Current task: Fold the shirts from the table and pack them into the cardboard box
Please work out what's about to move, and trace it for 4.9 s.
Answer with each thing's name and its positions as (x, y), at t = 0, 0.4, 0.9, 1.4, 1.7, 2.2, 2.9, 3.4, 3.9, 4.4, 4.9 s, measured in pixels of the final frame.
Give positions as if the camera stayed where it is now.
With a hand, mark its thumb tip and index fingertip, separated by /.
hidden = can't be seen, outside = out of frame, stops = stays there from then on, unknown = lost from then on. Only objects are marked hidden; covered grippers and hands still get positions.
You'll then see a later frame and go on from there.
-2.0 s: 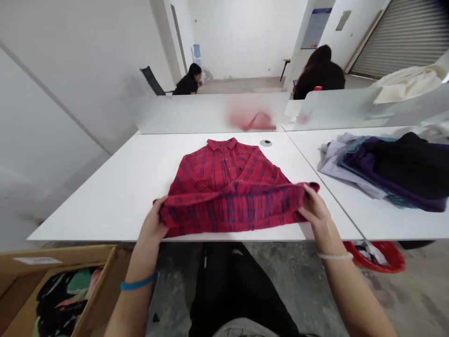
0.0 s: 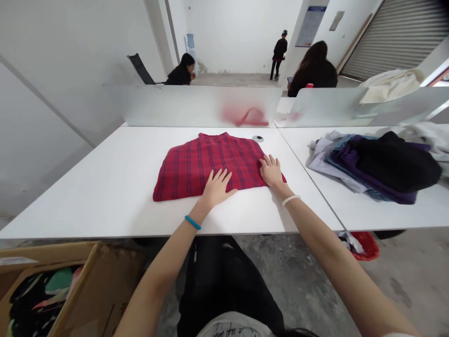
red plaid shirt: (217, 168) (217, 169) (228, 183) (220, 184) (198, 177) (198, 183) (201, 194) (209, 215) (212, 226) outside outside
left hand: (232, 186)/(228, 173) (234, 180)/(233, 176) (252, 199)/(252, 192) (222, 175)/(231, 170) (145, 191)/(156, 183) (165, 203)/(161, 196) (174, 223)/(166, 214) (173, 202)/(163, 202) (169, 212)/(162, 208) unknown
right hand: (260, 168)/(257, 161) (248, 186)/(244, 189) (288, 192)/(287, 187) (267, 158)/(265, 153) (174, 203)/(165, 187) (199, 205)/(195, 194) (233, 208)/(221, 198) (226, 179)/(230, 185) (191, 193)/(199, 184) outside outside

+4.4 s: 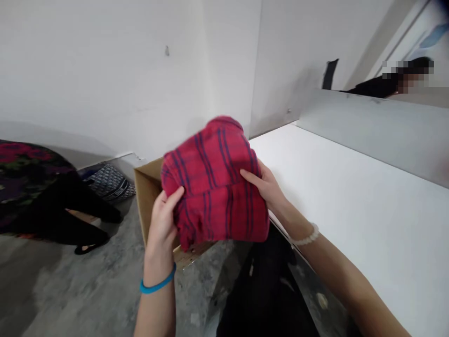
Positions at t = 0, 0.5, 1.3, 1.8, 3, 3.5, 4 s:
red plaid shirt: (216, 185) (175, 179) (199, 203) (199, 203) hidden hidden hidden
left hand: (184, 188)/(184, 180) (156, 187)/(155, 180) (188, 196)/(186, 182) (304, 215)/(316, 208) outside outside outside
right hand: (240, 170)/(237, 156) (184, 165)/(183, 153) (215, 182)/(210, 181) (330, 221)/(322, 215) unknown

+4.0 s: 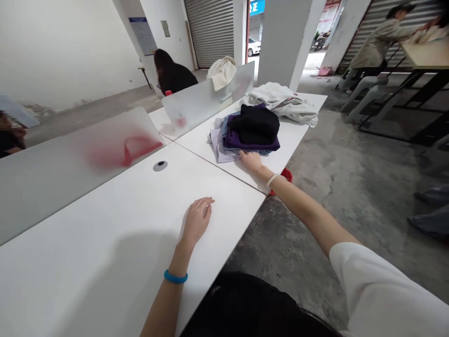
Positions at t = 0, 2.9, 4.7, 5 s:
lavender striped shirt: (222, 148) (75, 271) (47, 255) (124, 319)
right hand: (241, 158)/(242, 154) (137, 188)/(165, 191) outside/(22, 31) (138, 210)/(138, 197)

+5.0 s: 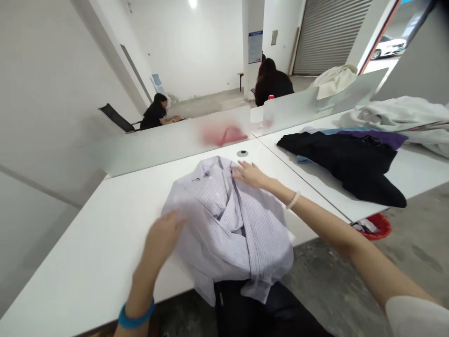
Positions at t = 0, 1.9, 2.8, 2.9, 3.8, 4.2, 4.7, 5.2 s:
lavender striped shirt: (226, 225) (217, 214) (216, 216) (217, 216) (216, 218) (217, 219) (215, 226) (218, 221)
left hand: (182, 216)/(178, 209) (137, 271)/(142, 248) (203, 270)/(193, 262) (201, 270)/(194, 264) (195, 271)/(190, 258) (198, 281)/(190, 269) (200, 295)/(198, 283) (195, 300)/(182, 294)
right hand: (231, 173)/(231, 165) (224, 179)/(224, 172) (255, 213)/(250, 216) (276, 226)/(272, 238) unknown

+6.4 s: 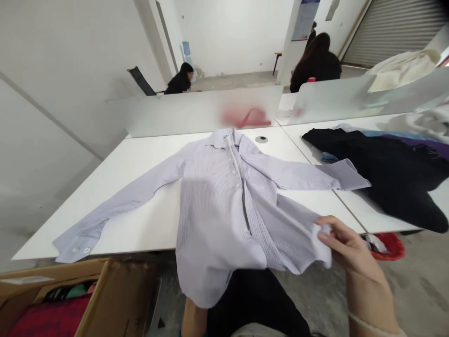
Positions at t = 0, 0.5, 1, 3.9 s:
lavender striped shirt: (226, 208) (224, 210) (225, 207) (219, 194)
right hand: (315, 231)/(311, 224) (317, 240)/(313, 222) (322, 241)/(322, 243) (229, 137)/(227, 138)

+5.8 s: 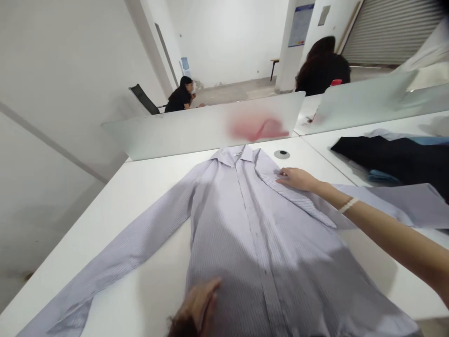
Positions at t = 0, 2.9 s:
lavender striped shirt: (249, 239) (263, 245)
left hand: (220, 287)/(223, 270) (217, 298)/(196, 268)
right hand: (278, 178)/(279, 173) (282, 202)/(273, 196)

